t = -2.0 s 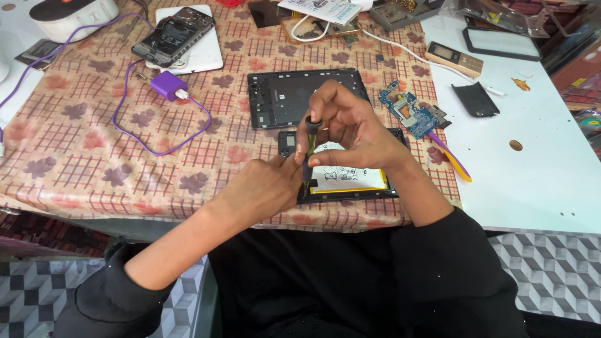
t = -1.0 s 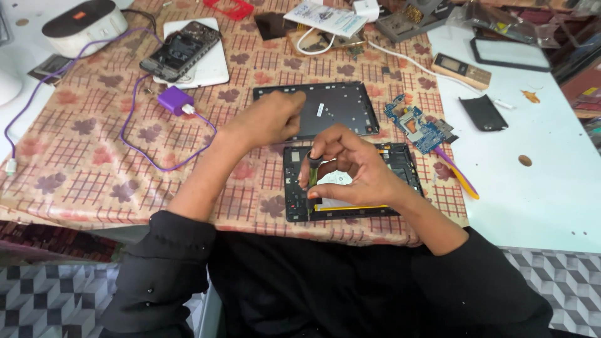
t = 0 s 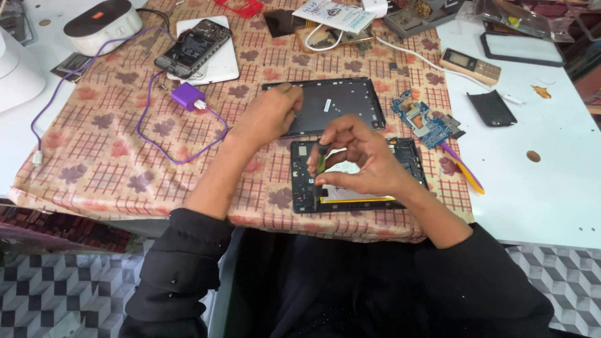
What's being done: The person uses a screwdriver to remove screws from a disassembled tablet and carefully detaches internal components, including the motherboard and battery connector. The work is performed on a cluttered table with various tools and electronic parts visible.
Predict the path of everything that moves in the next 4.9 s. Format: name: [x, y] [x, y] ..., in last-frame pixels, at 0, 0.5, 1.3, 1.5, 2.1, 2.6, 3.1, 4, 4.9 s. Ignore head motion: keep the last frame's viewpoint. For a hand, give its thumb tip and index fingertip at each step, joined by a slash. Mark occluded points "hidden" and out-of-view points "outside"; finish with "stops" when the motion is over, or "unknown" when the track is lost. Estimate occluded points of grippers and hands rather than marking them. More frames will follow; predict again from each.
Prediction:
black and green screwdriver: [320, 168] [323, 171] [329, 180] [324, 177] [320, 171] [324, 168] [325, 165] [324, 167] [369, 100]
left hand: [298, 105]/[304, 98] [309, 118]/[312, 107] [311, 119]/[313, 111] [317, 150]/[319, 134] [319, 152]/[320, 134] [324, 151]/[320, 136] [321, 147]/[323, 131] [306, 193]/[316, 185] [311, 179]/[311, 170]
right hand: [321, 179]/[326, 142] [322, 177]/[327, 144] [332, 194]/[339, 159] [331, 185]/[337, 149] [319, 188]/[320, 148] [326, 184]/[327, 143] [327, 183]/[335, 142] [328, 180]/[338, 142] [369, 109]/[403, 73]

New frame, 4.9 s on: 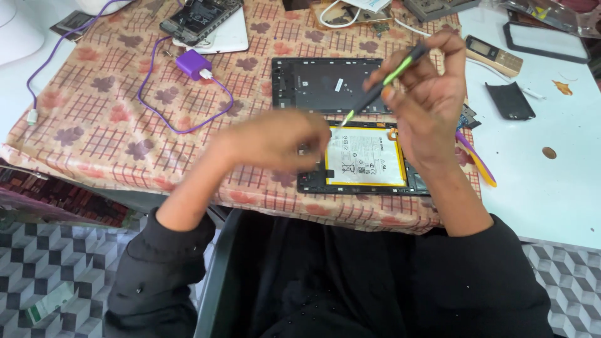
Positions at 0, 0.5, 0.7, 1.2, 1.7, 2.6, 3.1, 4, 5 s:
black and green screwdriver: [384, 83] [422, 61] [440, 95] [429, 110] [416, 114] [414, 114] [414, 115] [428, 76] [320, 119]
left hand: [316, 162]/[317, 153] [329, 67]/[327, 61] [316, 130]/[321, 105] [291, 160]/[306, 117] [287, 154]/[301, 119] [288, 153]/[299, 116] [289, 154]/[299, 119] [302, 143]/[305, 121] [319, 126]/[306, 123]
right hand: [383, 92]/[423, 55] [422, 76]/[416, 36] [429, 105]/[429, 86] [419, 120]/[421, 101] [409, 123]/[408, 107] [409, 121]/[411, 105] [409, 121]/[411, 106] [414, 83]/[413, 66] [315, 125]/[320, 91]

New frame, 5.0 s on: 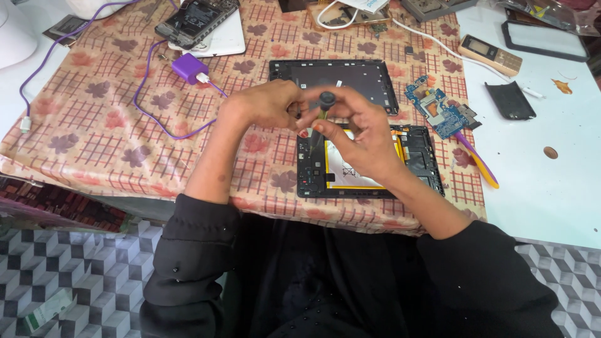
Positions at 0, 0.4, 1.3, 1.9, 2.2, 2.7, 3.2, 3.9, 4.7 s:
black and green screwdriver: [319, 122] [319, 119] [319, 118] [319, 117] [322, 115] [365, 83] [363, 82] [343, 93] [321, 116]
left hand: [318, 128]/[305, 125] [307, 138]/[301, 120] [312, 149]/[303, 122] [312, 143]/[305, 119] [313, 145]/[307, 121] [304, 155]/[305, 148] [300, 158]/[300, 144] [295, 159]/[295, 153] [302, 127]/[296, 118]
right hand: [314, 128]/[319, 93] [317, 122]/[332, 87] [317, 134]/[328, 83] [314, 132]/[331, 86] [322, 125]/[341, 82] [355, 93]/[398, 59] [354, 90]/[395, 56] [338, 99]/[370, 63] [316, 127]/[337, 81]

